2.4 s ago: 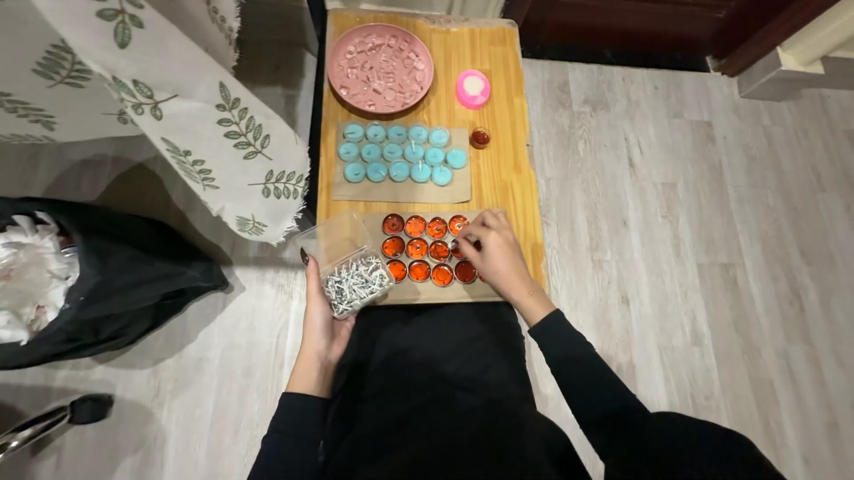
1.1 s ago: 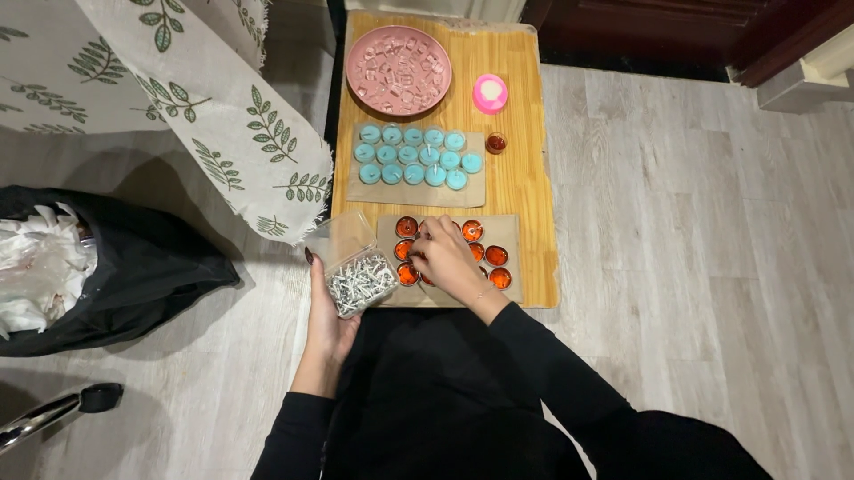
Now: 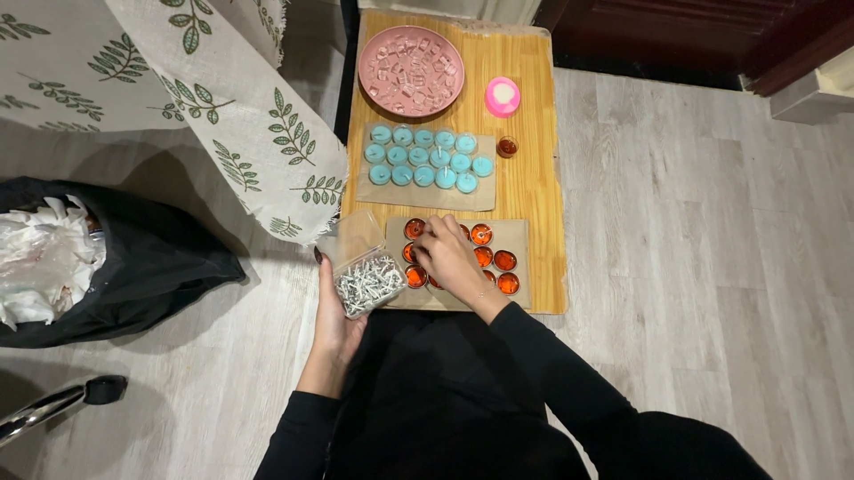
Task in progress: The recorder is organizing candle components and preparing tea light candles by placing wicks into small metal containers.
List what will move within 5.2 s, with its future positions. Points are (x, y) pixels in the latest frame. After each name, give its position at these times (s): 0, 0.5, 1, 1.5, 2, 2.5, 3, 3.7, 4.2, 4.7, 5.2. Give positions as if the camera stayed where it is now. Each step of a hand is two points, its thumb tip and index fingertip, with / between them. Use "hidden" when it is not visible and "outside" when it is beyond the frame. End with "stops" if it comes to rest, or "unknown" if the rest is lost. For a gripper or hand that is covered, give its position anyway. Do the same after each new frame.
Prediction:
clear plastic box of wicks: (368, 281) (429, 269) (447, 266) (422, 266) (411, 269) (420, 270) (432, 270) (447, 274) (417, 268) (421, 273) (426, 275)
short white wick with metal tab: hidden hidden (485, 258) (501, 249) (484, 261) (483, 261) hidden hidden (484, 257) stops
short white wick with metal tab: hidden hidden hidden hidden hidden hidden hidden (484, 256) (506, 268) (504, 267) (501, 260)
left hand: (322, 260)/(359, 251) (393, 235)/(427, 237) (414, 228)/(446, 232) (387, 235)/(416, 239) (372, 240)/(400, 239) (381, 239)/(406, 238) (394, 239)/(424, 238) (414, 237)/(439, 237) (379, 234)/(410, 236) (384, 242)/(410, 241) (389, 242)/(417, 241)
right hand: (418, 254)/(418, 246) (469, 272)/(464, 259) (488, 268)/(485, 258) (506, 252)/(505, 245) (488, 265)/(488, 257) (487, 268)/(488, 258) (489, 271)/(486, 257) (482, 269)/(481, 259) (508, 275)/(510, 271) (507, 274)/(507, 267) (521, 263)/(519, 256)

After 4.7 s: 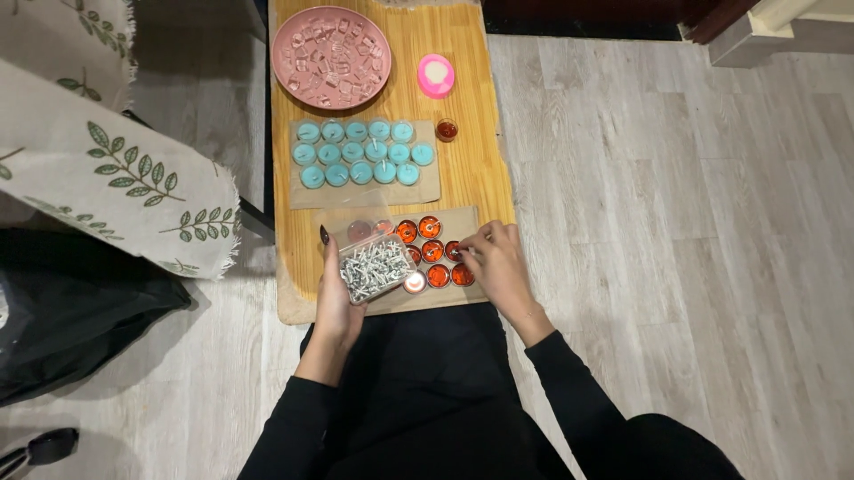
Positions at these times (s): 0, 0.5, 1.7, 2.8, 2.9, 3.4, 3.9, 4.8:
clear plastic box of wicks: (375, 267) (380, 268) (398, 272) (358, 262) (359, 263) (370, 265) (383, 269) (353, 276)
short white wick with metal tab: hidden hidden (420, 262) (461, 263) (460, 263) (458, 265) hidden hidden
short white wick with metal tab: hidden hidden hidden hidden hidden hidden (410, 257) (442, 264)
left hand: (327, 241)/(360, 233) (333, 240)/(367, 233) (360, 236)/(392, 231) (307, 238)/(338, 229) (309, 238)/(340, 229) (321, 240)/(348, 230) (338, 239)/(370, 231) (302, 252)/(331, 238)
right hand: (465, 255)/(464, 247) (477, 243)/(475, 235) (425, 268)/(425, 256) (467, 262)/(468, 256) (463, 263)/(465, 259) (472, 245)/(472, 239) (416, 271)/(413, 253) (450, 265)/(449, 259)

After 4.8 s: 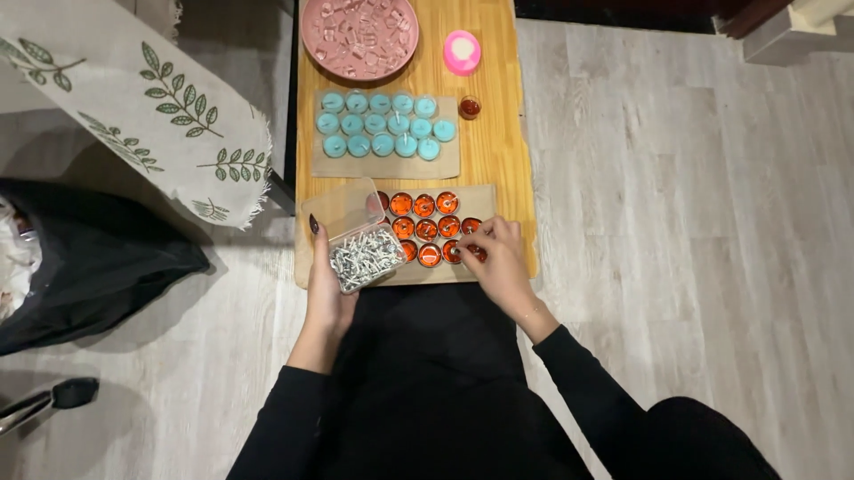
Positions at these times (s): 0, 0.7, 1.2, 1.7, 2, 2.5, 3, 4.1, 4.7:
clear plastic box of wicks: (366, 257) (375, 256) (393, 255) (380, 253) (379, 250) (359, 253) (366, 255) (357, 251) (350, 259)
short white wick with metal tab: hidden hidden hidden (406, 233) (414, 227) (431, 253) stops
short white wick with metal tab: hidden hidden hidden hidden hidden hidden hidden (416, 227) (407, 247)
left hand: (317, 230)/(345, 219) (327, 228)/(362, 218) (347, 225)/(379, 219) (331, 225)/(372, 217) (330, 225)/(366, 216) (308, 229)/(338, 217) (315, 231)/(344, 219) (306, 229)/(338, 216) (297, 237)/(331, 224)
right hand: (463, 252)/(462, 245) (466, 247)/(467, 238) (421, 250)/(415, 235) (414, 239)/(413, 227) (428, 228)/(424, 220) (437, 257)/(439, 248) (436, 258)/(437, 249) (428, 227)/(428, 218) (410, 252)/(413, 246)

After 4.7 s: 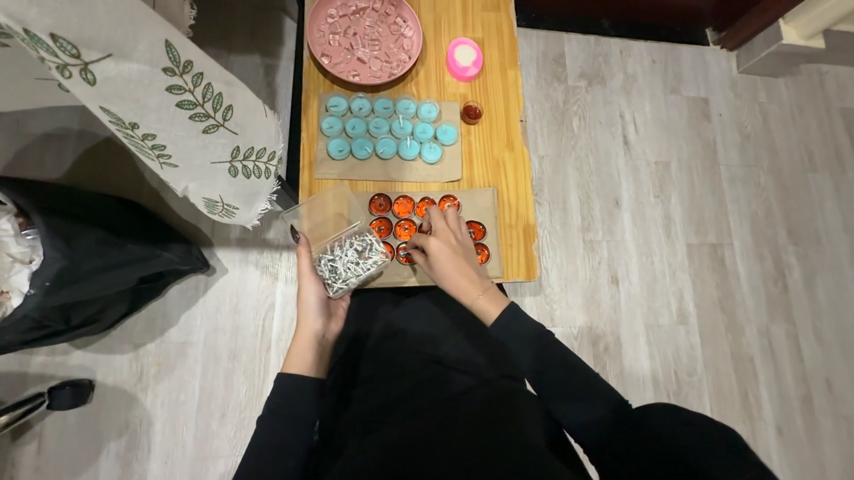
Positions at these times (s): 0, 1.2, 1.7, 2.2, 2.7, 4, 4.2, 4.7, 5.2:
right hand: (411, 255)/(414, 249) (431, 221)/(428, 213) (423, 251)/(414, 239) (421, 249)/(409, 231) (422, 252)/(410, 236) (408, 246)/(411, 235) stops

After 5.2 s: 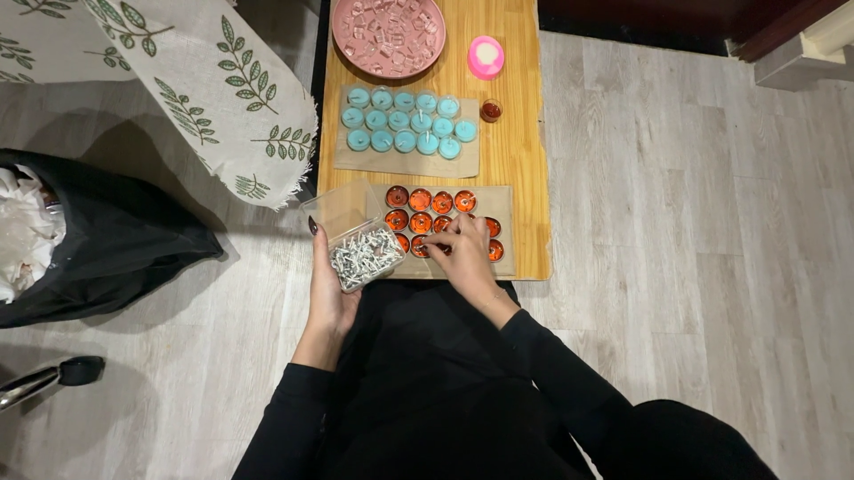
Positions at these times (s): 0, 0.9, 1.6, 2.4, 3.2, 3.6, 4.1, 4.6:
clear plastic box of wicks: (367, 255) (367, 254) (374, 254) (379, 254) (327, 263) (335, 264) (373, 254) (441, 229)
short white wick with metal tab: hidden hidden hidden (407, 232) (399, 242) (394, 245) hidden hidden
left hand: (316, 231)/(347, 221) (316, 230)/(347, 218) (327, 228)/(368, 223) (331, 228)/(364, 217) (273, 243)/(300, 229) (280, 242)/(306, 227) (293, 226)/(361, 209) (435, 223)/(431, 182)
right hand: (427, 250)/(427, 241) (432, 243)/(434, 233) (423, 244)/(417, 233) (413, 236)/(409, 232) (405, 242)/(406, 234) (398, 246)/(399, 238) (429, 238)/(411, 223) (468, 227)/(456, 200)

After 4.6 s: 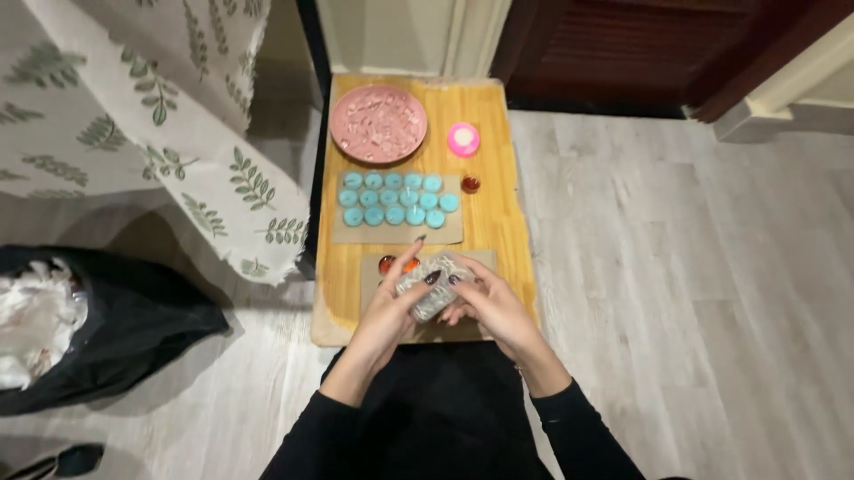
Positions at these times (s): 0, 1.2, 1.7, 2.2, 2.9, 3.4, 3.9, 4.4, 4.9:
clear plastic box of wicks: (434, 287) outside hidden hidden hidden hidden hidden hidden hidden
red tea light cup: (485, 279) (485, 279) (485, 279) (485, 279) (485, 279) (490, 278) (495, 241) (486, 197) (483, 186)
left hand: (426, 282)/(422, 244) outside (411, 244)/(402, 227) (410, 245)/(388, 219) (440, 258)/(422, 224) (431, 258)/(414, 225) (431, 255)/(411, 224) stops
right hand: (457, 283)/(446, 258) outside (517, 236)/(504, 231) (502, 271)/(495, 256) (501, 277)/(478, 254) (501, 286)/(482, 266) (503, 254)/(492, 232) (487, 210)/(491, 191) (488, 226)/(482, 216)

